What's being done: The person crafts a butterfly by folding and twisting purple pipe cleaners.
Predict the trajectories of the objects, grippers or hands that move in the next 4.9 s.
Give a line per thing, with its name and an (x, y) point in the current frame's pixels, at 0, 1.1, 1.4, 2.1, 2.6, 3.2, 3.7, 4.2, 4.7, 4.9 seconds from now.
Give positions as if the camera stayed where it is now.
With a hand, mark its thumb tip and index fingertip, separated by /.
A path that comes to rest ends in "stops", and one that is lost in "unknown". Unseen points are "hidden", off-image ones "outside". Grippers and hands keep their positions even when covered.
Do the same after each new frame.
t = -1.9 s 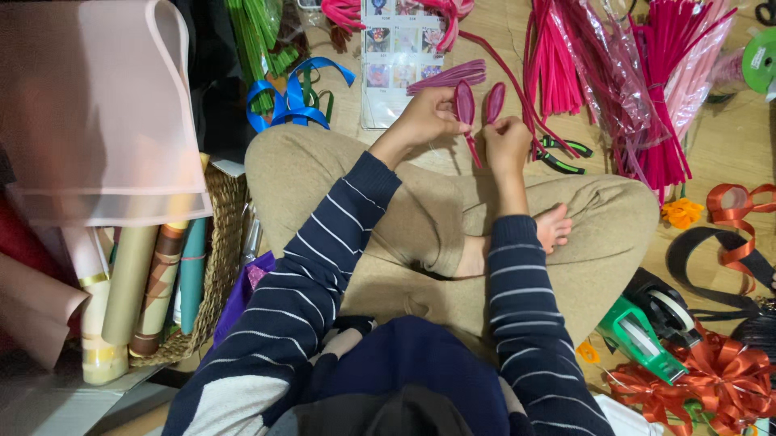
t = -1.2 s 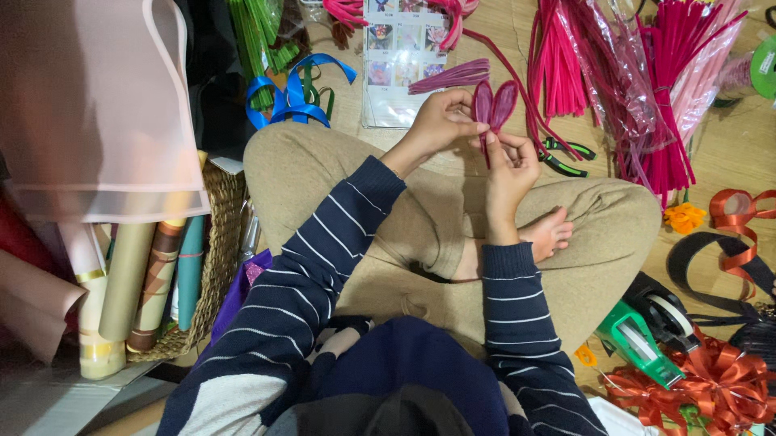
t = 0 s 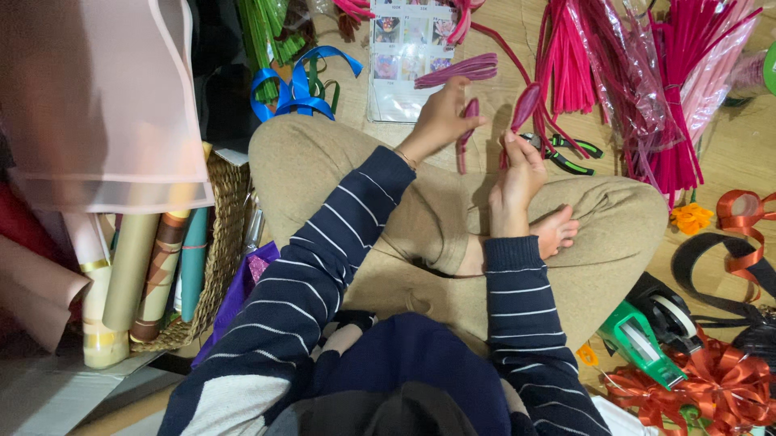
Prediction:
purple pipe cleaner wing with red stem: (525, 109) (506, 142) (496, 150) (484, 158) (485, 161) (484, 158) (486, 156) (493, 135) (491, 140) (490, 143)
left hand: (488, 125)/(470, 84) (503, 150)/(510, 146) (514, 153)/(516, 156) (509, 151)/(512, 159) (511, 155)/(513, 162) (511, 151)/(511, 158) (512, 148)/(516, 155) (502, 152)/(507, 148) (499, 158)/(504, 154) (501, 160)/(505, 162)
right hand: (509, 133)/(513, 134) (530, 143)/(535, 124) (514, 150)/(521, 134) (512, 151)/(516, 146) (511, 155)/(517, 149) (514, 149)/(518, 144) (515, 144)/(519, 139) (535, 131)/(526, 127) (526, 137)/(519, 138) (510, 151)/(513, 138)

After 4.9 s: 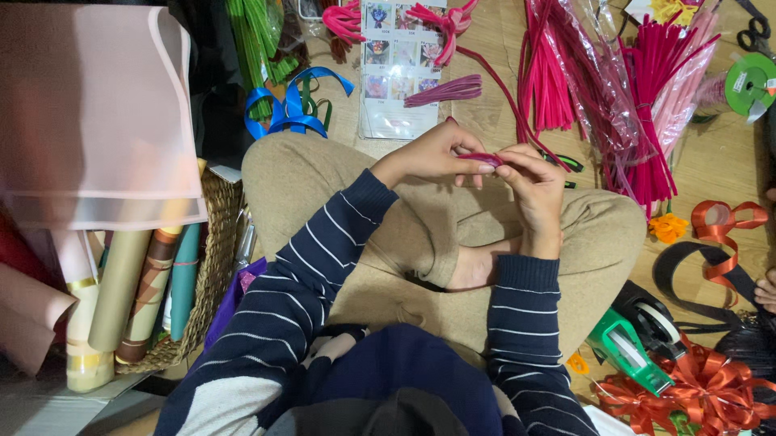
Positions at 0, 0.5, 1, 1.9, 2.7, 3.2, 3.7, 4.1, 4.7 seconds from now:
purple pipe cleaner wing with red stem: (451, 120) (451, 120) (451, 120) (451, 120) (451, 120) (451, 120) (454, 144) (470, 129) (487, 168)
purple pipe cleaner wing with red stem: (479, 159) (476, 175) (473, 177) (484, 160) (475, 136) (484, 131) (493, 135) stops
left hand: (489, 174)/(493, 176) (484, 191)/(487, 195) (485, 192)/(487, 197) (479, 174)/(487, 173) (487, 111)/(482, 107) (467, 92)/(467, 87) (445, 95)/(449, 85) (480, 126)/(476, 121) (491, 184)/(493, 192)
right hand: (497, 166)/(500, 154) (489, 183)/(490, 175) (493, 178)/(489, 177) (510, 157)/(506, 143) (466, 156)/(466, 148) (479, 152)/(476, 165) (460, 167)/(476, 165) (464, 167)/(466, 167) (499, 152)/(486, 147)

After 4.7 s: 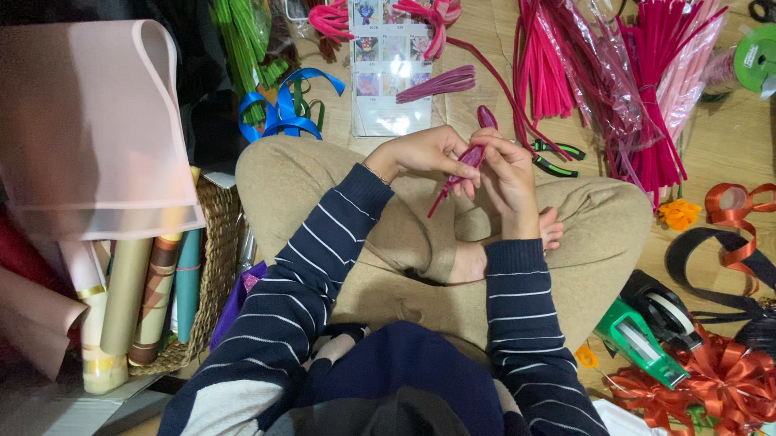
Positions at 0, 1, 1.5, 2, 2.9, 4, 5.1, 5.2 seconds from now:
purple pipe cleaner wing with red stem: (467, 163) (461, 138) (455, 132) (467, 134) stops
long dark red pipe cleaner: (515, 87) (515, 87) (529, 77) (607, 155) (468, 156) (464, 188) (501, 317) (498, 318)
left hand: (479, 178)/(482, 186) (477, 144)/(462, 149) (471, 135)/(447, 134) (486, 174)/(496, 167) (475, 104)/(491, 109) (480, 144)/(483, 161) (504, 314)/(489, 317) (496, 311)/(479, 318)
right hand: (489, 145)/(476, 140) (515, 85)/(511, 76) (525, 72)/(522, 66) (598, 152)/(602, 149) (478, 179)/(483, 142) (599, 380)/(612, 371) (485, 339)/(494, 322) (490, 334)/(494, 322)

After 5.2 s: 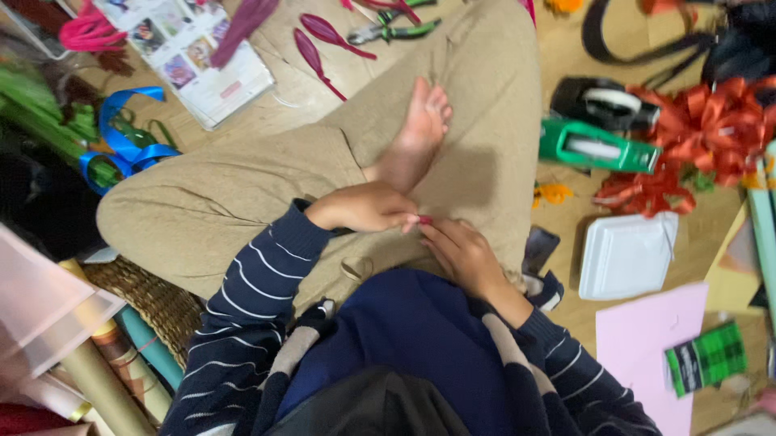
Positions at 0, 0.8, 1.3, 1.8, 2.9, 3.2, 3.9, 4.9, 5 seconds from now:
long dark red pipe cleaner: (423, 220) (332, 114) (246, 31) (161, 50) outside (203, 16) (217, 23) (262, 62) (264, 61)
short purple pipe cleaner: hidden hidden hidden hidden (218, 19) (187, 54) (179, 55) (257, 27) (260, 26)
left hand: (416, 216)/(409, 231) (303, 111)/(311, 121) (167, 12)/outside (119, 9)/outside (192, 20)/(210, 10) (190, 19)/(222, 5) (188, 9)/(239, 25) (245, 55)/(262, 51) (245, 56)/(264, 53)
right hand: (422, 240)/(419, 227) (367, 118)/(364, 117) (314, 69)/(311, 64) (234, 68)/(235, 77) (227, 28)/(235, 18) (196, 70)/(197, 66) (188, 68)/(183, 66) (277, 18)/outside (279, 24)/outside

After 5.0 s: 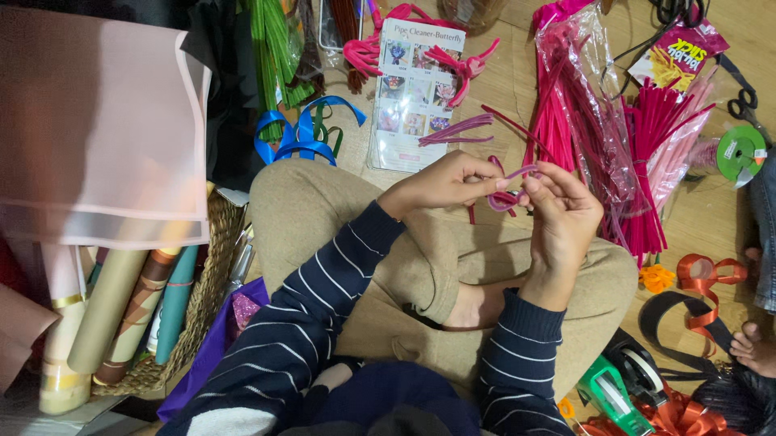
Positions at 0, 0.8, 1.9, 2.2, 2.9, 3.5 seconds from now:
long dark red pipe cleaner: (506, 195) (513, 191) (501, 187) (487, 186) (442, 107) (460, 121)
short purple pipe cleaner: (519, 173) (558, 185) (548, 199) (545, 201) (466, 82) (485, 95)
left hand: (497, 183)/(509, 191) (509, 184)/(506, 199) (509, 186)/(523, 184) (512, 194)/(520, 186) (439, 115)/(450, 104) (458, 129)/(463, 116)
right hand: (528, 180)/(542, 165) (598, 184)/(600, 197) (588, 203)/(594, 214) (576, 204)/(590, 212) (454, 143)/(453, 141) (537, 185)/(552, 188)

